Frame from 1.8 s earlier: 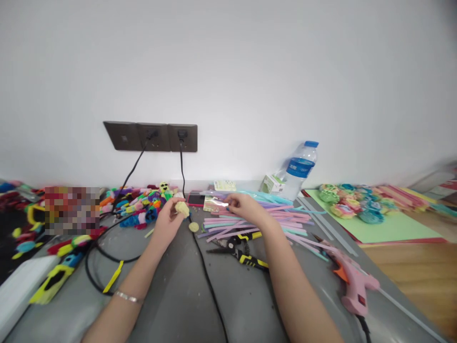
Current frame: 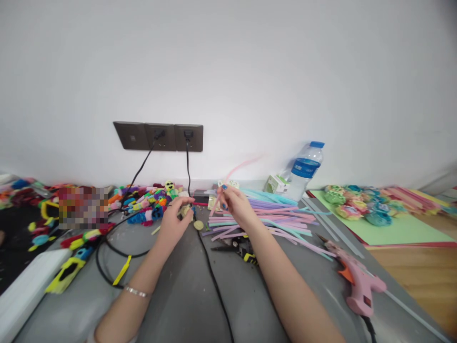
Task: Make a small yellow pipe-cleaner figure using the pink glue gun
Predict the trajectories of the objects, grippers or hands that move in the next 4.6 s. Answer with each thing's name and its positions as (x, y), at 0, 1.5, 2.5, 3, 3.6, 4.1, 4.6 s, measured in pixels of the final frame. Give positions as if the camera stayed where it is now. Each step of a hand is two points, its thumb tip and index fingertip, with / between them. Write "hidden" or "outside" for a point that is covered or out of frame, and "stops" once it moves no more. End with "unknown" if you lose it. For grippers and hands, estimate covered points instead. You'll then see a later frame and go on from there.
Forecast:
small yellow pipe-cleaner figure: (185, 209) (185, 199) stops
pink pipe cleaner: (231, 173) (233, 190) (230, 171) (238, 170) (228, 205) (248, 180) (237, 177)
left hand: (191, 210)/(194, 203) (191, 202)/(187, 203) (216, 232)/(213, 234) (212, 225)/(208, 228) (188, 200)/(183, 201) (207, 215)/(207, 219) (211, 222)/(207, 225)
right hand: (223, 184)/(218, 193) (209, 195)/(213, 199) (213, 193)/(216, 207) (216, 192)/(216, 203) (201, 204)/(203, 212) (226, 184)/(223, 200) (216, 190)/(218, 202)

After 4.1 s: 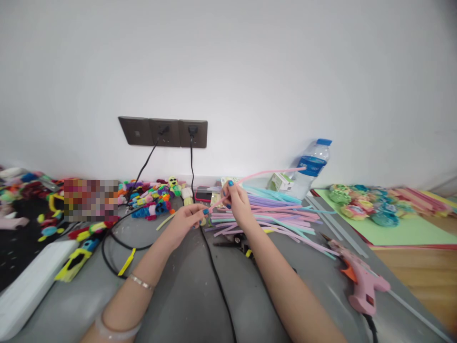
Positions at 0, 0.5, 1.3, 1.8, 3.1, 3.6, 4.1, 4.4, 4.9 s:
pink pipe cleaner: (251, 176) (241, 173) (247, 214) (251, 182) (246, 188) (253, 179) (252, 173) (239, 176) (241, 179)
left hand: (209, 211)/(210, 214) (214, 218)/(210, 221) (196, 199)/(192, 199) (202, 202)/(201, 203) stops
right hand: (230, 180)/(226, 196) (220, 186)/(221, 198) (206, 198)/(210, 200) (217, 187)/(215, 196) (219, 187)/(216, 190) (221, 186)/(218, 188) (221, 185)/(222, 191) stops

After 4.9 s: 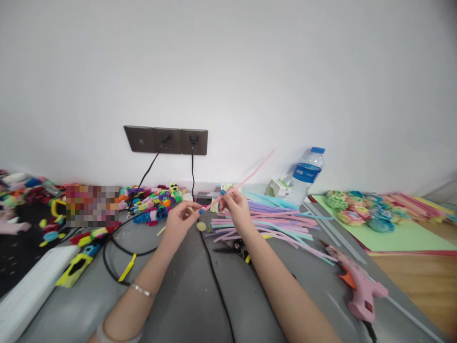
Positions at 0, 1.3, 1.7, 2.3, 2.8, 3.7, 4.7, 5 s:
pink pipe cleaner: (240, 185) (235, 194) (235, 188) (235, 197) (231, 190) (239, 202) stops
pink glue gun: (361, 283) (361, 283) (361, 281) (448, 272) (244, 213) (239, 220) stops
left hand: (202, 211)/(200, 209) (197, 203)/(194, 202) (200, 204)/(196, 203) (201, 205)/(198, 204) (196, 204)/(195, 204) (198, 207)/(199, 207) stops
right hand: (222, 191)/(224, 199) (279, 232)/(293, 249) (352, 280)/(380, 317) (372, 264)/(376, 282) (240, 224)/(232, 226) (230, 234)/(231, 238) (230, 233)/(234, 245) (230, 233)/(238, 250)

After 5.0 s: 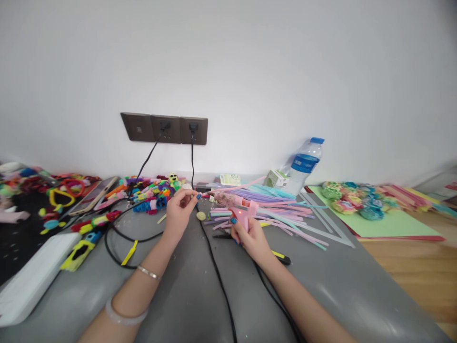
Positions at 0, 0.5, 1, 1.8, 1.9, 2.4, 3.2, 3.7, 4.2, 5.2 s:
pink pipe cleaner: (237, 191) (231, 184) (232, 185) (233, 177) (233, 179) (237, 180) stops
pink glue gun: (239, 206) (254, 204) (368, 233) (348, 243) (380, 256) (357, 261) (352, 260) (344, 260) stops
left hand: (197, 197)/(198, 197) (194, 194)/(195, 194) (197, 194)/(196, 193) (195, 190)/(192, 190) (195, 190)/(193, 190) (196, 192)/(193, 191) (198, 193)/(195, 192) (200, 194)/(198, 194) (196, 192)/(194, 192) (207, 202)/(206, 203)
right hand: (229, 220)/(236, 236) (244, 210)/(238, 215) (349, 236)/(332, 231) (343, 244)/(327, 256) (373, 254)/(348, 258) (357, 252)/(350, 265) (309, 259)/(307, 268) (219, 182)/(219, 184) (217, 188)/(218, 191) (223, 186)/(223, 189)

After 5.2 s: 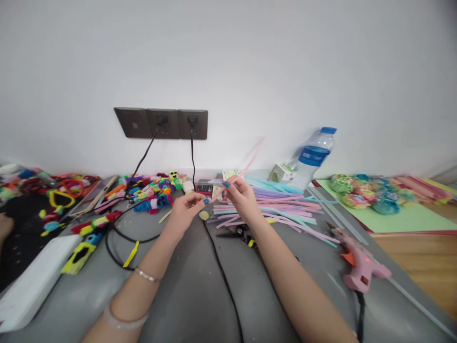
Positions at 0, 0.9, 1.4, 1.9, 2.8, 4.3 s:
pink pipe cleaner: (240, 176) (240, 173) (243, 181) (244, 183) (246, 186) (235, 174)
left hand: (209, 200)/(207, 201) (212, 206)/(212, 207) (200, 193)/(198, 192) (197, 191)/(194, 190) (201, 193)/(198, 192) (214, 209)/(212, 212)

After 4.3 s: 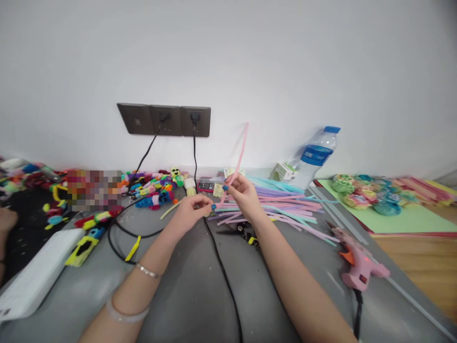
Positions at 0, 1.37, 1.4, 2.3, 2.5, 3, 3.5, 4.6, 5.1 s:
pink pipe cleaner: (237, 171) (245, 182) (246, 182) (254, 180) (252, 180) (243, 177) (240, 176) (230, 182) (226, 181)
left hand: (215, 206)/(213, 209) (202, 192)/(200, 191) (202, 192)/(200, 191) (206, 195)/(203, 196) (208, 196)/(205, 197) (213, 204)/(210, 207) (215, 210)/(214, 213) (220, 223)/(220, 226) (219, 223)/(223, 225)
right hand: (223, 186)/(227, 184) (227, 182)/(232, 185) (227, 183)/(231, 185) (224, 187)/(228, 188) (225, 187)/(229, 187) (225, 187)/(229, 185) (224, 191)/(227, 188) (218, 207)/(221, 199) (215, 210)/(219, 203)

